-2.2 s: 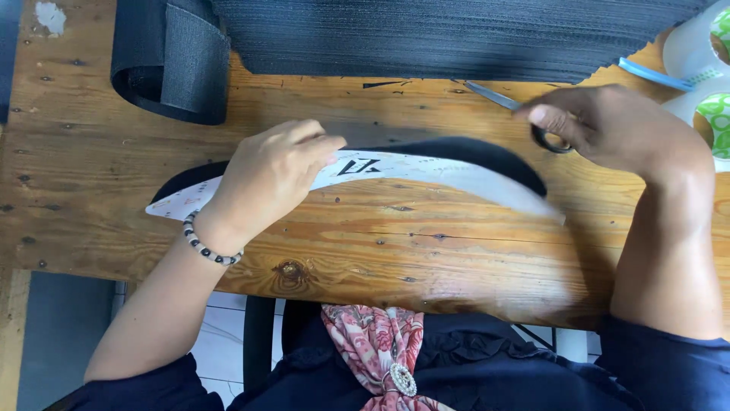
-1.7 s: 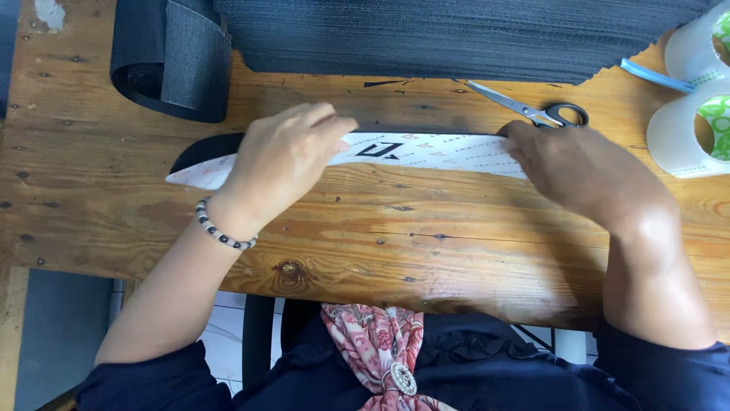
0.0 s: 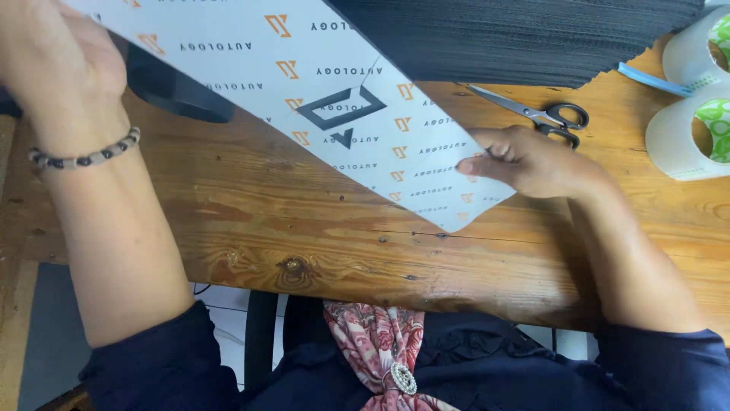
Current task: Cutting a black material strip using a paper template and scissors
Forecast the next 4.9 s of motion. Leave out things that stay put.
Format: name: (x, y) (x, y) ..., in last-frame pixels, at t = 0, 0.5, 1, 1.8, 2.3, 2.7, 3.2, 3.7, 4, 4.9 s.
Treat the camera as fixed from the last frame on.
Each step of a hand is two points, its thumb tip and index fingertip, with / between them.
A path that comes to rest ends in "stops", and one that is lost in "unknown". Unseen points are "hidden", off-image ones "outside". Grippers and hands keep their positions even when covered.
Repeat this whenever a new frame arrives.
white printed paper template: (319, 97) (315, 87) (321, 132) (368, 170) (429, 143) stops
flat black material strip: (359, 40) hidden hidden (368, 165) (434, 140) stops
curled roll of black material: (173, 80) (173, 80) (173, 80) (173, 80) (173, 80) outside (202, 24) stops
right hand: (464, 169)/(451, 169) (406, 182)/(402, 185) (572, 110)/(483, 74) (516, 153)/(505, 163) (573, 144)/(564, 153) (573, 149)/(571, 164) (571, 141)/(565, 134) stops

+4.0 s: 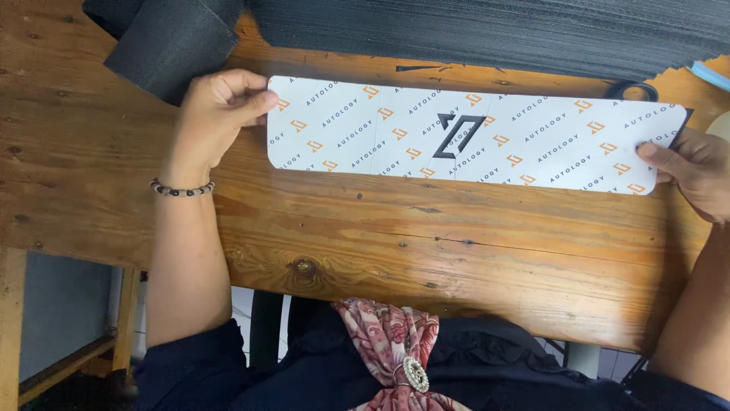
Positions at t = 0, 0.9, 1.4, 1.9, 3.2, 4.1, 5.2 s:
white printed paper template: (468, 136) (467, 137) (468, 133) (465, 129) (485, 124) stops
flat black material strip: (471, 136) (470, 137) (472, 133) (468, 128) (489, 124) (484, 128) (484, 128)
left hand: (277, 100)/(277, 94) (277, 102)/(272, 86) (277, 110)/(284, 82) (277, 137)/(286, 103) (296, 126)/(303, 102) (292, 120)/(277, 109) (287, 101)/(282, 106)
right hand: (644, 149)/(629, 133) (642, 148)/(629, 137) (647, 140)/(635, 130) (642, 139)/(627, 121) (676, 146)/(662, 130) (672, 147)/(661, 122) (672, 143)/(664, 115)

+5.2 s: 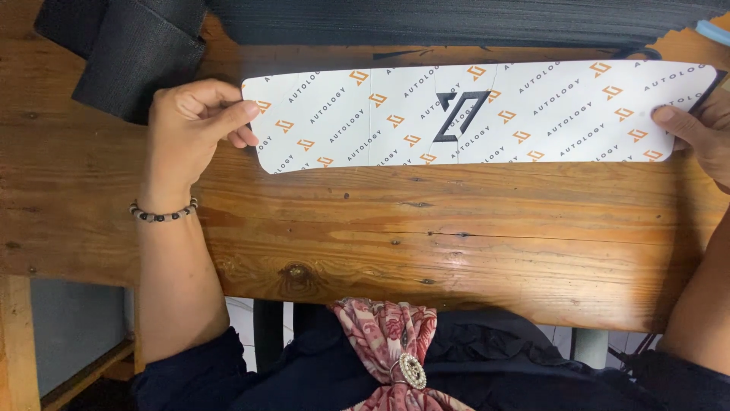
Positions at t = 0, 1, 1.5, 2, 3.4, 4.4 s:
white printed paper template: (468, 115) (466, 119) (459, 126) (416, 153) (452, 121) (453, 120)
flat black material strip: (470, 115) (468, 119) (463, 126) (419, 152) (457, 118) (457, 116)
left hand: (260, 107)/(256, 113) (257, 111)/(247, 123) (252, 117)/(246, 128) (217, 150)/(220, 151) (245, 107)/(245, 105) (246, 106)/(245, 104)
right hand: (656, 111)/(643, 85) (660, 107)/(647, 82) (652, 115)/(637, 106) (605, 141)/(594, 131) (648, 102)/(641, 89) (652, 99)/(642, 84)

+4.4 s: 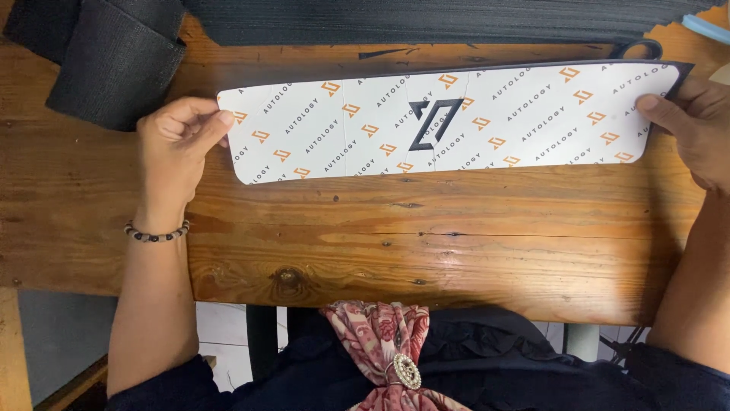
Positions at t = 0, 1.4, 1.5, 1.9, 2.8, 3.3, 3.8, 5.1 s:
white printed paper template: (441, 123) (448, 106) (449, 106) (452, 106) (457, 103) (457, 102) (454, 106) (450, 112)
flat black material strip: (446, 120) (453, 103) (454, 103) (454, 104) (459, 105) (459, 104) (456, 109) (452, 114)
left hand: (229, 115)/(228, 113) (247, 125)/(244, 89) (249, 127)/(244, 89) (255, 128)/(248, 94) (260, 134)/(251, 96) (258, 132)/(250, 97) (255, 134)/(237, 101) (235, 119)/(225, 121)
right hand: (642, 97)/(632, 82) (652, 84)/(644, 52) (654, 85)/(645, 53) (660, 83)/(645, 56) (672, 70)/(663, 42) (671, 69)/(660, 56) (668, 74)/(670, 88) (661, 76)/(652, 94)

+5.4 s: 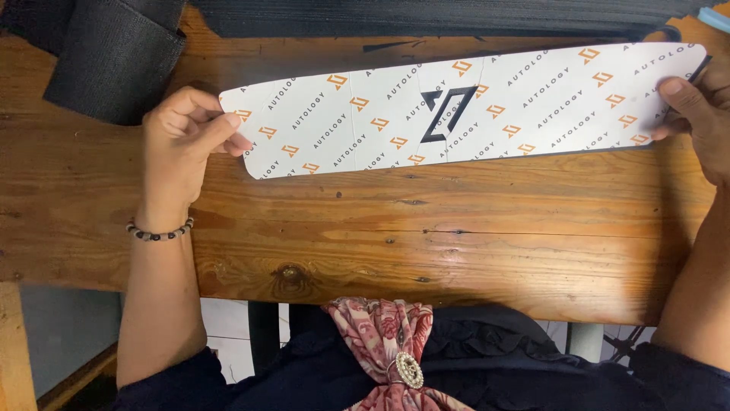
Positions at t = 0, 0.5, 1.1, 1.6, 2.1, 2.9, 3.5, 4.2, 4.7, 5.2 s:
white printed paper template: (455, 111) (454, 112) (456, 114) (455, 113) (442, 121) (432, 128) (431, 128) (426, 142) (361, 172) (350, 170)
flat black material strip: (457, 112) (457, 112) (458, 112) (457, 113) (444, 121) (435, 125) (433, 125) (428, 139) (362, 169) (353, 168)
left hand: (239, 115)/(230, 117) (228, 102)/(228, 99) (231, 105)/(233, 99) (230, 105)/(227, 104) (226, 108)/(220, 107) (218, 107)/(211, 106) (215, 108)/(208, 107) (214, 127)/(211, 128) (156, 167)/(148, 156) (264, 156)/(210, 87)
right hand: (667, 80)/(651, 62) (665, 85)/(657, 81) (666, 84)/(654, 72) (670, 81)/(663, 70) (657, 82)/(654, 82) (651, 82)/(645, 88) (653, 80)/(650, 96) (635, 91)/(666, 127) (547, 119)/(590, 151) (535, 106)/(574, 138)

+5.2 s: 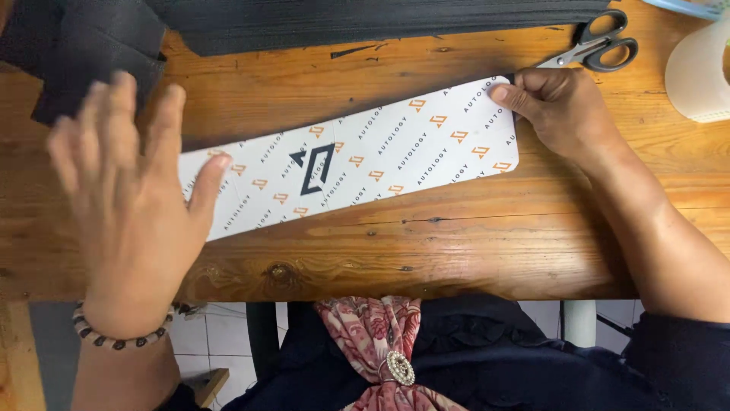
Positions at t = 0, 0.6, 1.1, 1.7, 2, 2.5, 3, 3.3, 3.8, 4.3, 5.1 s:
white printed paper template: (325, 166) (327, 193) (331, 190) (287, 186) (286, 183) (289, 180) (288, 181) (287, 177) stops
flat black material strip: (327, 163) (326, 188) (331, 185) (288, 181) (286, 178) (289, 175) (288, 176) (287, 172) stops
left hand: (229, 151)/(172, 91) (454, 144)/(467, 77) (457, 162)/(475, 85) (441, 121)/(409, 111) (437, 121)/(402, 108) (438, 120)/(392, 109) (432, 101)/(395, 117) (424, 91)/(396, 103) (418, 84)/(394, 98) (428, 109)/(394, 100) (422, 104)/(391, 97)
right hand: (492, 88)/(531, 115) (469, 99)/(485, 117) (491, 124)/(502, 135) (457, 131)/(463, 138) (466, 161)/(481, 180) (469, 153)/(483, 181) (466, 153)/(486, 176) (465, 146)/(478, 168) (460, 146)/(468, 162) (459, 147)/(465, 161) (457, 136)/(457, 143)

